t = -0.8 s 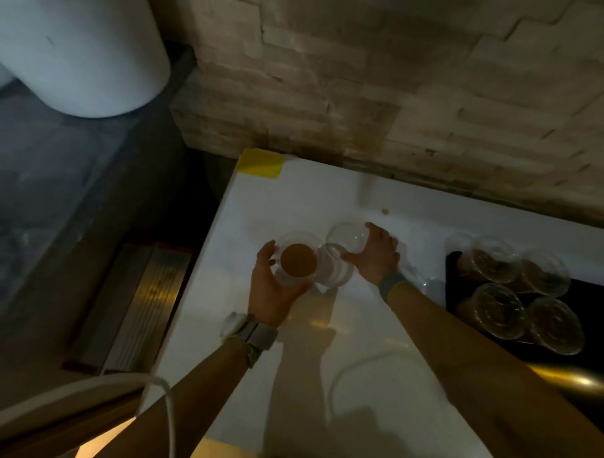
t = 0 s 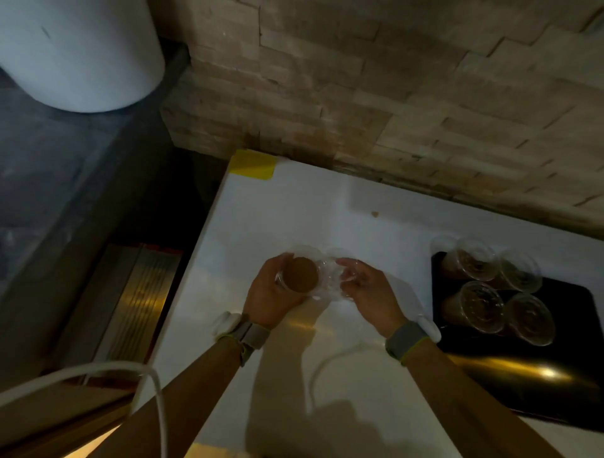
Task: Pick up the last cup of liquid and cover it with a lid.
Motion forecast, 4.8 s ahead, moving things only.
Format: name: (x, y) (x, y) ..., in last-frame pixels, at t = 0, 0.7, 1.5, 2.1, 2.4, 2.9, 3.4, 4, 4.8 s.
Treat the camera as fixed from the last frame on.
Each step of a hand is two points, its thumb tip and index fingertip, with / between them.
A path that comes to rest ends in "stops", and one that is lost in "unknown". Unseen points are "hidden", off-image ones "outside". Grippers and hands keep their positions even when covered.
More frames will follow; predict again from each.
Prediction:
clear plastic cup of brown liquid: (300, 274) (312, 328) (309, 334) (307, 337) (307, 336) (307, 335) (337, 347) (483, 369) (481, 368)
clear plastic lid: (331, 276) (316, 326) (313, 332) (310, 336) (310, 335) (310, 334) (339, 344) (485, 366) (482, 366)
left hand: (315, 293)/(291, 254) (329, 340)/(315, 302) (314, 334)/(311, 311) (318, 342)/(308, 310) (310, 334)/(308, 317) (315, 337)/(309, 322) (359, 365)/(333, 323) (490, 386)/(484, 358) (488, 385)/(466, 346)
right hand: (346, 288)/(334, 265) (316, 346)/(320, 302) (300, 338)/(300, 306) (301, 348)/(294, 311) (298, 324)/(302, 304) (300, 338)/(298, 308) (362, 348)/(359, 339) (502, 381)/(497, 373) (504, 384)/(506, 364)

